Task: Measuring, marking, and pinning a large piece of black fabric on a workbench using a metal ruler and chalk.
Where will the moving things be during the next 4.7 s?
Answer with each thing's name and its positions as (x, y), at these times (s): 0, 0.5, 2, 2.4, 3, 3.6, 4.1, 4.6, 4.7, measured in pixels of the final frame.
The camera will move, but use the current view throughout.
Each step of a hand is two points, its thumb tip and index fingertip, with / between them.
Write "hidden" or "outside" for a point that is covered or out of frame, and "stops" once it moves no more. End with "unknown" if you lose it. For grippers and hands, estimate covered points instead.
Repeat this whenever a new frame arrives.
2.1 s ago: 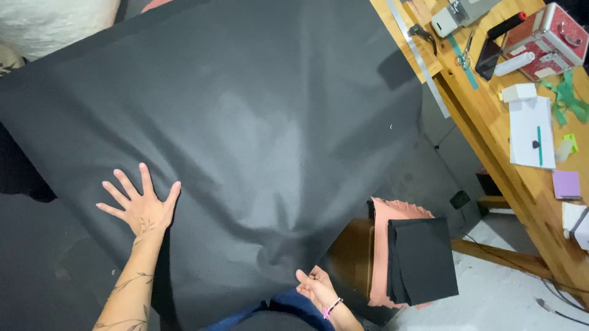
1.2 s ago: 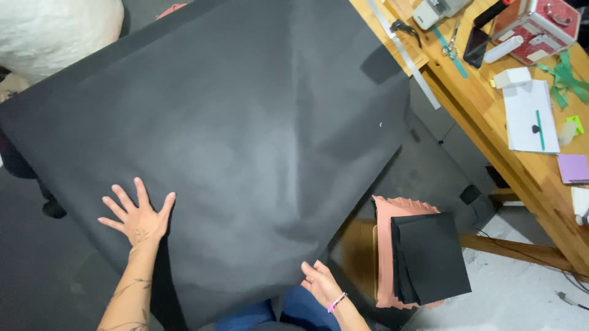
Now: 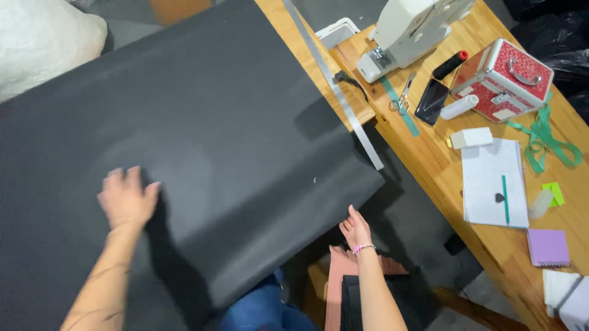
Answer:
large black fabric sheet: (161, 175) (194, 140) (188, 113) (188, 113) (188, 113) (264, 115) (288, 90) (233, 93) (223, 103)
long metal ruler: (322, 64) (322, 64) (321, 43) (277, 74) (270, 93) (283, 99) (290, 92) (285, 84) (283, 85)
left hand: (155, 186)/(136, 172) (272, 102)/(255, 86) (282, 101)/(259, 81) (280, 101)/(260, 77) (278, 114)/(288, 98) (303, 113)/(292, 92) (301, 118)/(291, 101) stops
right hand: (350, 206)/(347, 206) (367, 190)/(368, 189) (381, 160)/(375, 159) (366, 196)/(359, 195) (329, 183)/(319, 188) (337, 201)/(338, 196) (377, 203)/(370, 195) (373, 206)/(380, 210) (372, 208)/(377, 209)

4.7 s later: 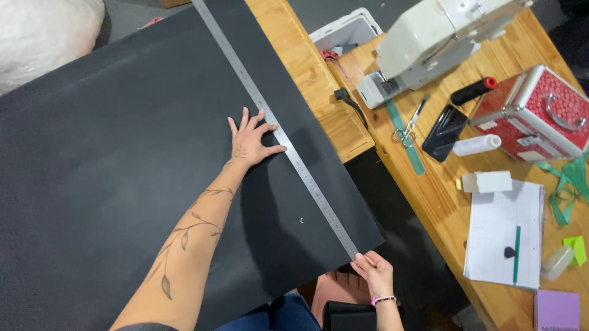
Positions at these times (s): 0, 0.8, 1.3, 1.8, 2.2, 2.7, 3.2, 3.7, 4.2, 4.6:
large black fabric sheet: (152, 175) (135, 177) (154, 179) (120, 194) (52, 218) (99, 202) (92, 197) (117, 189) (208, 175) (224, 178)
left hand: (285, 149)/(277, 130) (282, 148)/(269, 116) stops
right hand: (357, 256)/(364, 253) (354, 253)/(360, 257) (357, 257)/(362, 256) (354, 255)/(362, 255) (358, 269)/(360, 259) (359, 259)/(365, 255) (352, 255)/(359, 256) stops

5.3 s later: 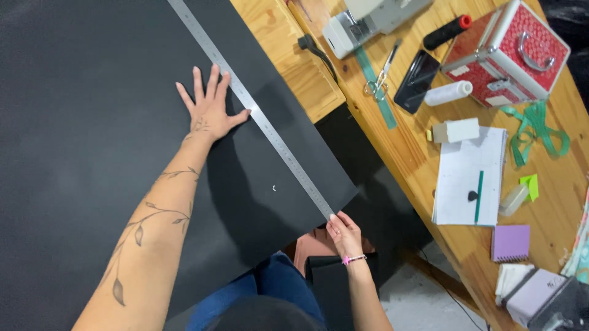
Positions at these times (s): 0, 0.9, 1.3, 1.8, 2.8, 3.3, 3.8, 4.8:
large black fabric sheet: (138, 156) (114, 137) stops
long metal ruler: (226, 74) (222, 69) (219, 67) (178, 17) outside outside (206, 43) (230, 66)
left hand: (251, 113)/(228, 73) (248, 112)/(227, 73) (245, 112)/(225, 74) (225, 104)/(217, 69) (239, 100)/(220, 67) (223, 78)/(210, 52) (245, 102)/(222, 62) (253, 110)/(230, 69)
right hand: (330, 217)/(335, 213) (349, 209)/(355, 209) (292, 174)/(291, 174) (154, 47)/(152, 28) outside outside (173, 116)/(169, 118) (307, 187)/(300, 182)

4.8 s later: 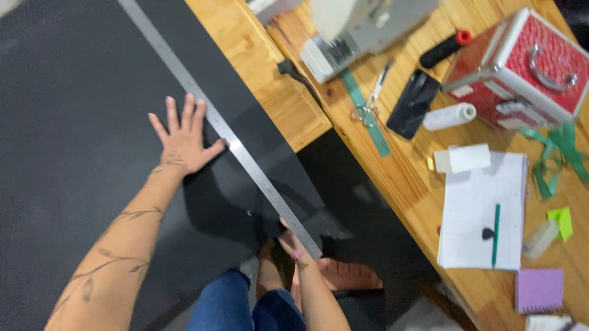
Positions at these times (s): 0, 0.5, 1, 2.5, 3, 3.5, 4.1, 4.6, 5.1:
large black fabric sheet: (115, 156) (106, 186) (125, 173) (130, 187) (133, 195) (100, 197) (88, 154) stops
long metal ruler: (201, 99) (204, 102) (203, 107) (204, 111) (200, 107) (204, 101) (178, 80) (205, 77) (203, 75)
left hand: (226, 143)/(203, 101) (226, 145)/(204, 103) (224, 149)/(203, 106) (235, 155)/(202, 107) (233, 155)/(201, 106) (235, 151)/(201, 102) (228, 147)/(191, 98) (228, 141)/(184, 88) (226, 136)/(192, 89)
right hand: (293, 223)/(285, 216) (316, 245)/(321, 253) (316, 252)/(322, 249) (320, 261)/(324, 254) (320, 258)/(324, 253) (320, 252)/(327, 254) (263, 183)/(273, 160) (261, 161)/(263, 149) (255, 157)/(255, 144)

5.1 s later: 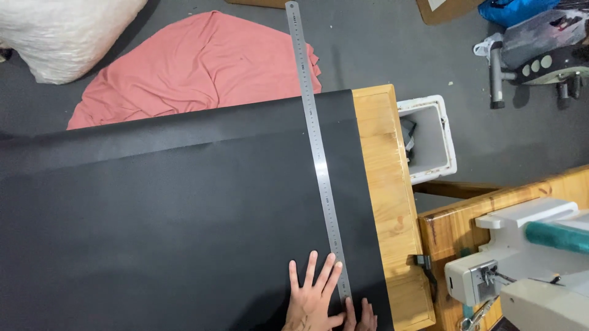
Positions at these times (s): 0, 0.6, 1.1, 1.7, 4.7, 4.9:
long metal ruler: (329, 211) (332, 233) (330, 240) (329, 240) (401, 208) (401, 208)
left hand: (347, 313)/(341, 264) (354, 321)/(350, 273) (348, 323)/(350, 279) (346, 325)/(348, 280) (357, 330)/(378, 294) outside/(352, 279)
right hand: (345, 312)/(350, 299) outside/(356, 307) outside/(358, 318) outside/(356, 317) outside outside

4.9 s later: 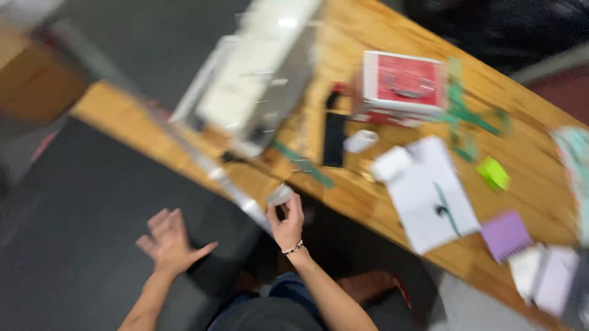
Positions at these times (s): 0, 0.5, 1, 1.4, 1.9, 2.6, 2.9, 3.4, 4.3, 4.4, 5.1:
translucent pin case tube: (278, 197) (182, 232) (168, 231) (144, 245) (141, 249) (115, 269) (126, 265) (67, 313) (78, 311) stops
translucent pin case cap with hang tab: (284, 192) (195, 223) (189, 219) (191, 198) (199, 199) stops
small bunch of metal pins: hidden hidden hidden hidden hidden hidden (148, 245) (170, 238) stops
single metal pin: hidden hidden hidden hidden hidden hidden hidden (157, 237) (140, 193) (125, 175) (94, 141)
left hand: (215, 247)/(177, 212) (206, 254)/(168, 216) (182, 241)/(179, 220) (147, 254)/(147, 239) (125, 270)/(124, 251) (117, 282)/(111, 267) (117, 283)/(110, 269) (74, 317)/(54, 313) (107, 185)/(97, 178) (109, 174)/(99, 168) (93, 165)/(72, 155)
right hand: (270, 204)/(276, 199) (192, 234)/(193, 217) (175, 238)/(181, 220) (175, 217)/(177, 210) (169, 232)/(165, 227) (122, 256)/(113, 256) (132, 248)/(122, 247) (160, 236)/(155, 233) (141, 195)/(139, 191) (127, 178)/(127, 176) (97, 137)/(94, 137)

